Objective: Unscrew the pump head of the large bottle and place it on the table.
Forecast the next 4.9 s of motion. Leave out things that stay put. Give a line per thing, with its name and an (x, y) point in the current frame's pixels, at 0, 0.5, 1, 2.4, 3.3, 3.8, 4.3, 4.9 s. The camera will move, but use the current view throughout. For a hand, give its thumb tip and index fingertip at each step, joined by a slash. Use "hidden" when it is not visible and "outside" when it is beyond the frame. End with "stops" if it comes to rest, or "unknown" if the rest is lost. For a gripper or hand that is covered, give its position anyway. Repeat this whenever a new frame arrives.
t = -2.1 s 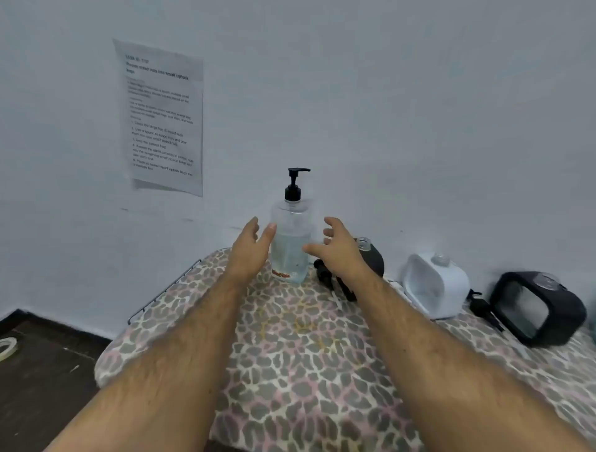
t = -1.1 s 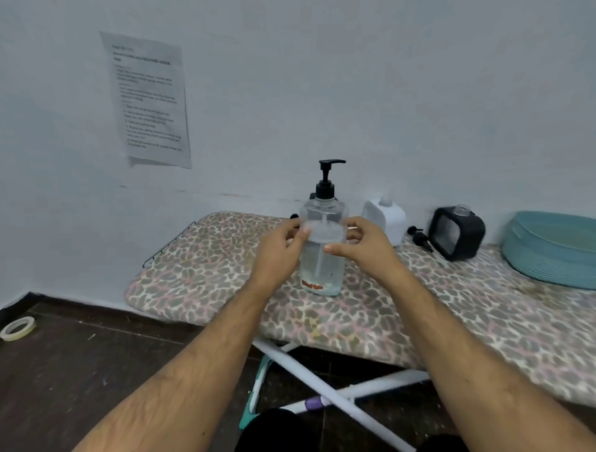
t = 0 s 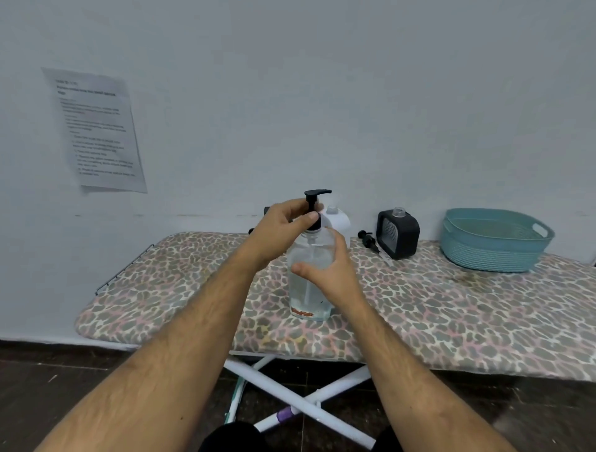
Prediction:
black pump head with long tube: (313, 214) (313, 210) (315, 217) (314, 213) (290, 151) (256, 88) (256, 88) (273, 110)
left hand: (314, 213)/(321, 204) (323, 216)/(322, 208) (302, 219)/(300, 211) (328, 228)/(312, 192) (301, 164)/(286, 141) (267, 100)/(251, 83) (266, 100)/(246, 79) (282, 123)/(264, 97)
right hand: (290, 265)/(320, 227) (291, 257)/(321, 239) (292, 262)/(322, 242) (291, 261)/(320, 242) (291, 266)/(322, 241) stops

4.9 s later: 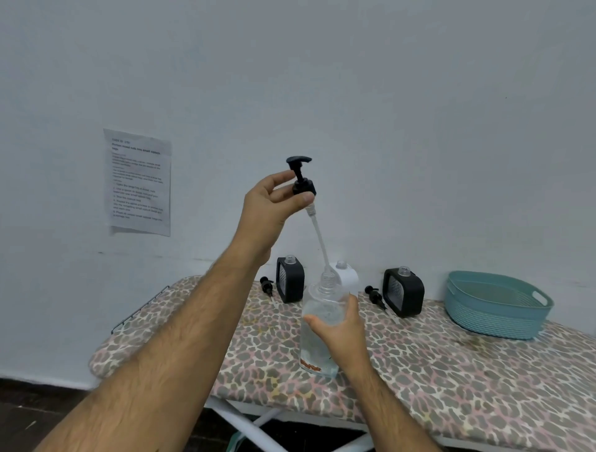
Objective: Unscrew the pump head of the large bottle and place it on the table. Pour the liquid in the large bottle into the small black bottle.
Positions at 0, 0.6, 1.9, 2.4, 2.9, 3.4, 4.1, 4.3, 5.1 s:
large clear bottle: (323, 330) (324, 327) (319, 325) (323, 323) (320, 324) (338, 319) (340, 315) (341, 317) (345, 321)
black pump head with long tube: (304, 186) (286, 191) (210, 299) (226, 312) stops
small black square bottle: (290, 279) (290, 279) (290, 279) (290, 279) (290, 279) (289, 274) (293, 268) (296, 273) (294, 324)
left hand: (311, 197)/(296, 175) (293, 200)/(279, 184) (219, 295)/(213, 306) (230, 307)/(224, 322) (260, 293)/(252, 288) (296, 289)/(277, 275) (305, 277)/(288, 268) (306, 284)/(292, 272) (288, 326)/(286, 307)
right hand: (304, 316)/(333, 293) (306, 315)/(334, 292) (302, 317)/(328, 293) (306, 316)/(333, 293) (303, 317)/(329, 294) (322, 308)/(351, 287) (321, 311)/(351, 289) (323, 311)/(350, 293) (326, 322)/(352, 295)

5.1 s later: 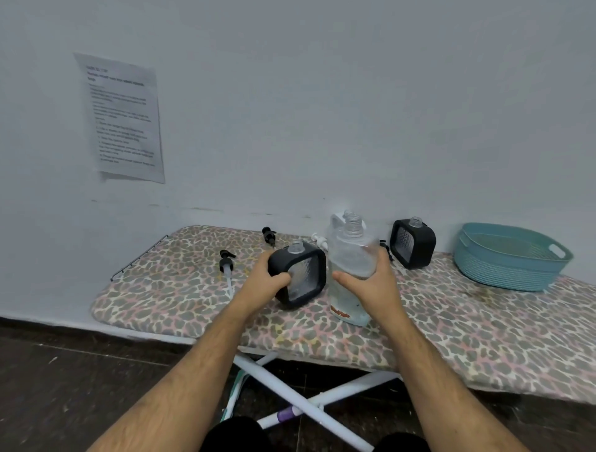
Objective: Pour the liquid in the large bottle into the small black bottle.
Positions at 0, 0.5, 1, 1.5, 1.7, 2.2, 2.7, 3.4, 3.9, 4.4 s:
large clear bottle: (352, 272) (372, 263) (375, 273) (377, 280) (378, 282) (378, 287) (382, 281) (383, 274) (387, 272) (392, 271)
small black square bottle: (298, 275) (301, 282) (302, 286) (301, 285) (301, 287) (303, 294) (308, 293) (309, 288) (313, 289) (316, 291)
left hand: (291, 278)/(288, 258) (299, 281)/(295, 257) (299, 288)/(296, 259) (305, 289)/(297, 260) (307, 292)/(298, 262) (303, 292)/(300, 269) (313, 308)/(303, 255) (327, 314)/(320, 256) (327, 315)/(319, 259) (333, 317)/(326, 260)
right hand: (332, 273)/(359, 246) (353, 277)/(371, 238) (361, 288)/(368, 244) (361, 291)/(368, 249) (359, 295)/(367, 252) (358, 300)/(365, 256) (364, 296)/(366, 247) (367, 290)/(368, 245) (374, 287)/(372, 243) (379, 289)/(378, 245)

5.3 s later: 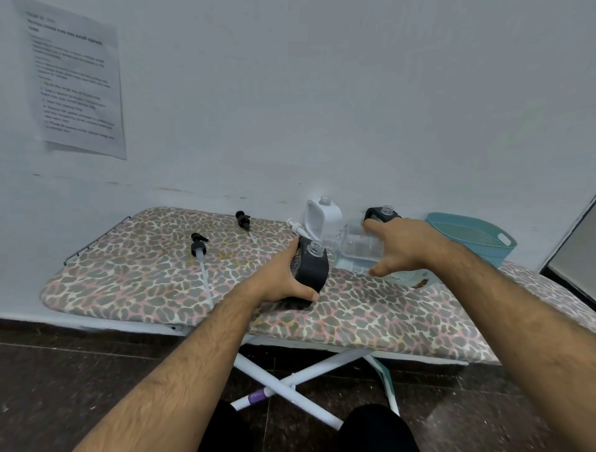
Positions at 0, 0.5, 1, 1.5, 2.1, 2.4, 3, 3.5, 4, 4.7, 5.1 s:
left hand: (319, 299)/(311, 244) (321, 299)/(310, 242) (323, 299)/(306, 240) (324, 299)/(308, 242) (323, 298)/(302, 239) stops

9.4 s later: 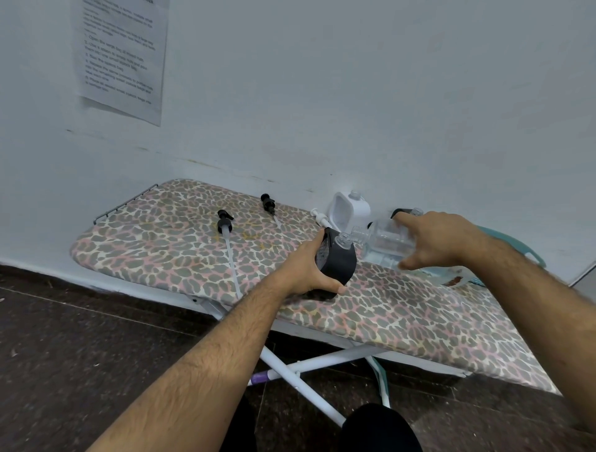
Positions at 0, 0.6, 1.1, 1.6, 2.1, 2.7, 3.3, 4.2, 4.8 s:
large clear bottle: (412, 248) (411, 248) (410, 247) (409, 247) (409, 247) (402, 253) (392, 263) (412, 256) (424, 258)
left hand: (346, 292)/(328, 234) (346, 291)/(328, 234) (345, 291)/(326, 233) (344, 291)/(326, 233) (344, 291)/(327, 234) (343, 291)/(329, 235) (341, 291)/(327, 233) (344, 289)/(331, 231) (361, 288)/(326, 238)
right hand: (397, 263)/(396, 224) (395, 263)/(394, 222) (395, 263)/(393, 222) (393, 262)/(391, 220) (393, 263)/(391, 221) (385, 265)/(389, 220) (375, 276)/(383, 226) (396, 244)/(427, 237) (422, 242)/(467, 244)

